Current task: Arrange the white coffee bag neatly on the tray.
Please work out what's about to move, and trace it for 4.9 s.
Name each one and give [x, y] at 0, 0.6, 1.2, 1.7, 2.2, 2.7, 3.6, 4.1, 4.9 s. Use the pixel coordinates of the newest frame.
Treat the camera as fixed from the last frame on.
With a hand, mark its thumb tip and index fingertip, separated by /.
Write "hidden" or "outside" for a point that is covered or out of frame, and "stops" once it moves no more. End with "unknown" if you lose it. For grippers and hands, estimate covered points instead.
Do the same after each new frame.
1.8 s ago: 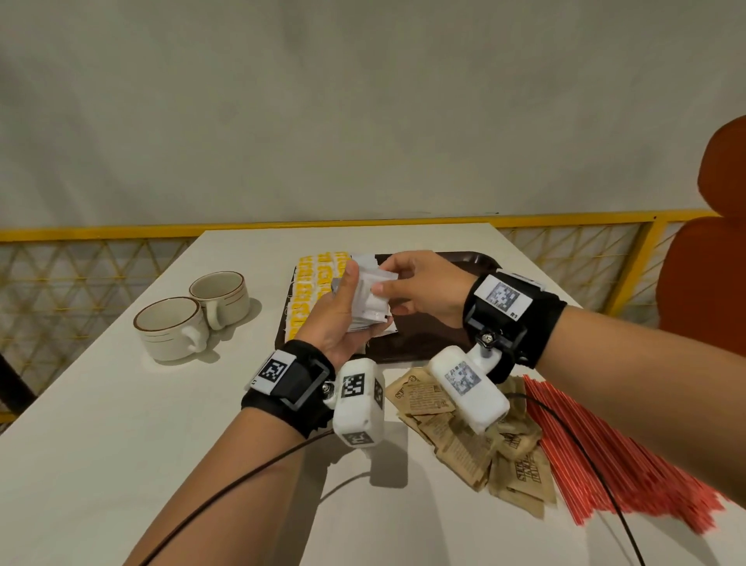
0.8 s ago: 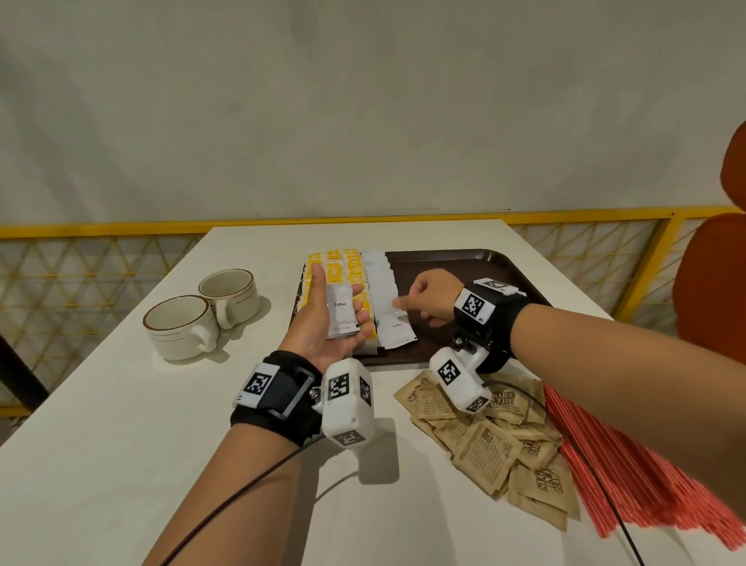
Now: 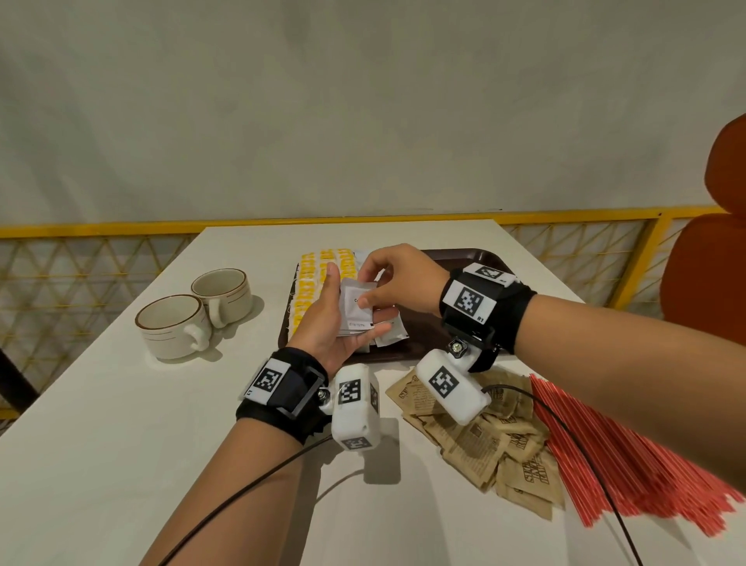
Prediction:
white coffee bag: [357, 305] [365, 282] [398, 332] [386, 336] stops
small stack of white coffee bags: [353, 313] [346, 310] [336, 299] [335, 299] [334, 298] [335, 299] [392, 230] [403, 231] [394, 258]
left hand: [335, 264]/[375, 279] [330, 265]/[366, 279] [340, 285]/[350, 285] [339, 285]/[348, 287] [337, 285]/[348, 287] [336, 286]/[347, 287] [383, 225]/[388, 224] [388, 228]/[389, 228] [384, 245]/[382, 246]
right hand: [358, 302]/[360, 286] [375, 280]/[379, 267] [400, 328]/[399, 318] [395, 334]/[402, 318] [395, 325]/[399, 319] [395, 321]/[391, 312] [396, 233]/[386, 230] [408, 225]/[414, 226] [394, 259]/[404, 251]

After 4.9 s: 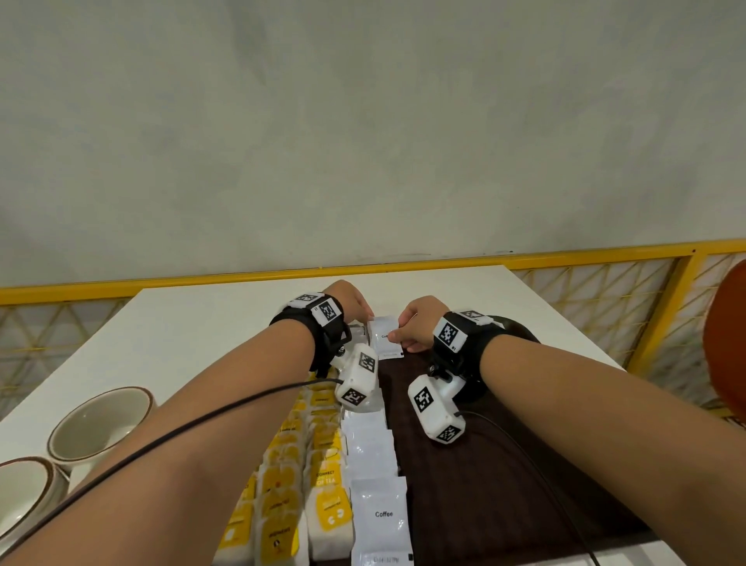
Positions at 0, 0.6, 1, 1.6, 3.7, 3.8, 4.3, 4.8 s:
left hand: [372, 318]/[370, 317] [314, 302]/[325, 304] [308, 299]/[326, 304] [303, 314]/[325, 315] [331, 324]/[331, 334] [327, 327]/[335, 341] [347, 407]/[340, 405] [348, 415]/[338, 411]
right hand: [386, 338]/[399, 327] [386, 344]/[393, 329] [383, 347]/[392, 330] [391, 350]/[396, 334] [381, 388]/[376, 380] [375, 400]/[374, 392] [393, 423]/[389, 401] [388, 428]/[380, 408]

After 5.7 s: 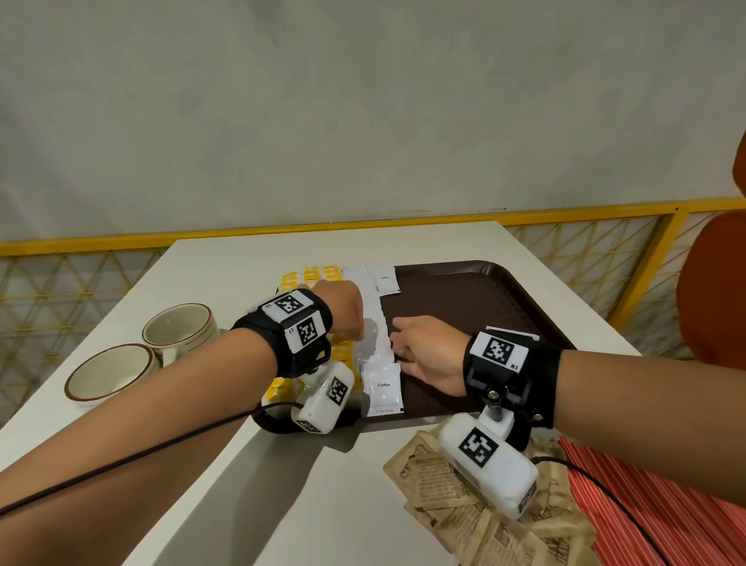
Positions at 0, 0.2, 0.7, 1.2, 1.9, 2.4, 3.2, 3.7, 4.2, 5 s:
left hand: [365, 332]/[356, 329] [364, 335]/[354, 333] [367, 333]/[361, 329] [367, 346]/[363, 345] [367, 337]/[364, 335] [367, 351]/[363, 348] [317, 308]/[341, 317] stops
right hand: [394, 353]/[390, 349] [395, 353]/[387, 341] [406, 352]/[387, 331] [407, 377]/[377, 388] [428, 378]/[384, 394] [428, 376]/[383, 391] [396, 375]/[391, 339] [387, 392]/[387, 355] [388, 393]/[388, 356] [399, 358]/[390, 342]

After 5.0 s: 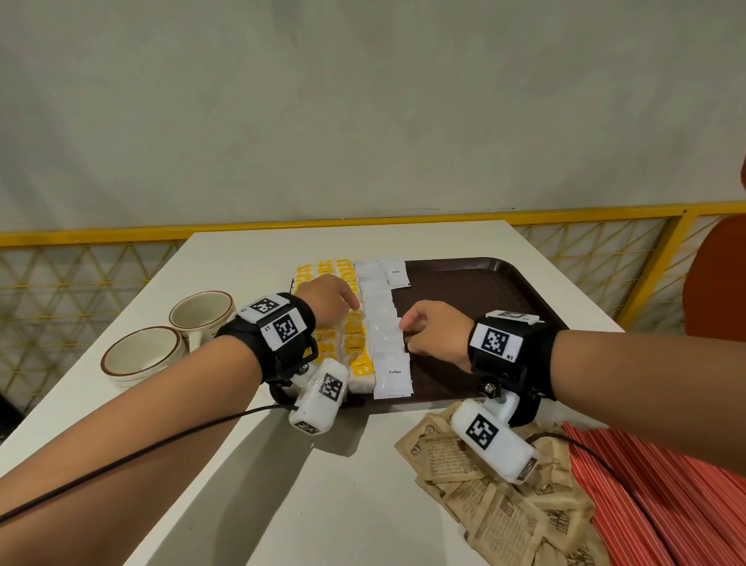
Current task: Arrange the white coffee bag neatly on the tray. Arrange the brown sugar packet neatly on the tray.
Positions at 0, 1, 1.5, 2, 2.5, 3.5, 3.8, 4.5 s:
left hand: [334, 301]/[358, 311] [309, 270]/[295, 284] [310, 260]/[296, 282] [311, 262]/[313, 291] [309, 263]/[298, 281] [306, 274]/[300, 278] [308, 263]/[300, 272] [451, 473]/[447, 410]
right hand: [410, 347]/[402, 331] [403, 320]/[399, 300] [415, 285]/[425, 283] [412, 283]/[424, 282] [414, 287]/[424, 283] [411, 279]/[407, 268] [408, 268]/[405, 257] [461, 486]/[470, 428]

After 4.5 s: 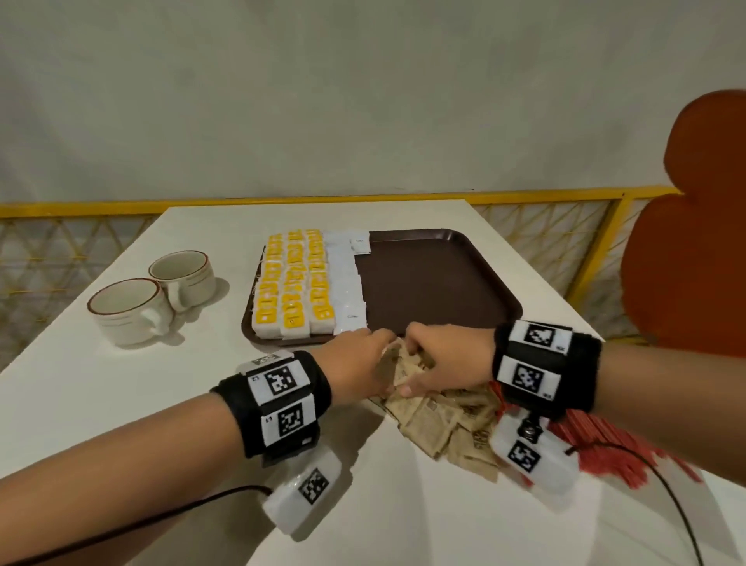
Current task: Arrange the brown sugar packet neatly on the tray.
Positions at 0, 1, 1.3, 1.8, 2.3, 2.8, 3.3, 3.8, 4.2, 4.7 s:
bunch of brown sugar packets: [425, 397] [371, 315] [371, 317] [377, 331] [383, 336] [389, 324] [405, 311] [399, 334] [396, 342] [400, 343]
small stack of brown sugar packets: hidden hidden hidden hidden hidden hidden [336, 330] [343, 352] [347, 383] [343, 368]
left hand: [393, 388]/[394, 343] [343, 335]/[348, 321] [338, 339]/[347, 325] [339, 338]/[352, 334] [354, 359]/[351, 350] [305, 298]/[350, 348] [329, 329]/[335, 325] [358, 338]/[363, 341] [367, 357]/[385, 361] [365, 365]/[381, 361]
right hand: [398, 392]/[410, 354] [398, 305]/[393, 299] [408, 312]/[399, 298] [368, 354]/[367, 327] [375, 360]/[362, 333] [377, 346]/[366, 324] [393, 329]/[387, 302] [370, 367]/[371, 339] [367, 382]/[367, 348] [370, 377]/[366, 359]

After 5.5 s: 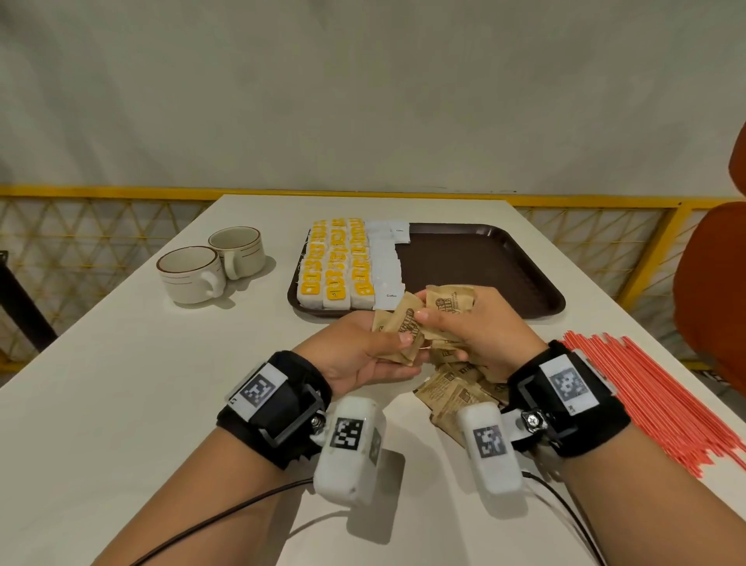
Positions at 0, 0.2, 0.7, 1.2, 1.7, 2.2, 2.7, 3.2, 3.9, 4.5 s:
bunch of brown sugar packets: [446, 312] [452, 309] [442, 316] [434, 314] [430, 314] [433, 328] [428, 329] [430, 313] [447, 307] [428, 322]
small stack of brown sugar packets: [396, 330] [393, 324] [396, 316] [369, 318] [371, 311] [361, 308] [390, 313] [360, 312] [347, 307] [377, 315]
left hand: [415, 338]/[430, 328] [395, 304]/[415, 309] [384, 280]/[420, 299] [389, 297]/[387, 287] [410, 317]/[404, 296] [388, 325]/[393, 302] [386, 279]/[417, 294] [385, 294]/[385, 292] [373, 302]/[375, 285] [391, 288]/[403, 297]
right hand: [417, 310]/[414, 305] [423, 303]/[421, 302] [412, 309]/[410, 312] [429, 304]/[411, 295] [412, 306]/[411, 296] [405, 326]/[404, 318] [402, 312]/[402, 312] [416, 309]/[407, 293] [428, 303]/[422, 294] [408, 317]/[400, 312]

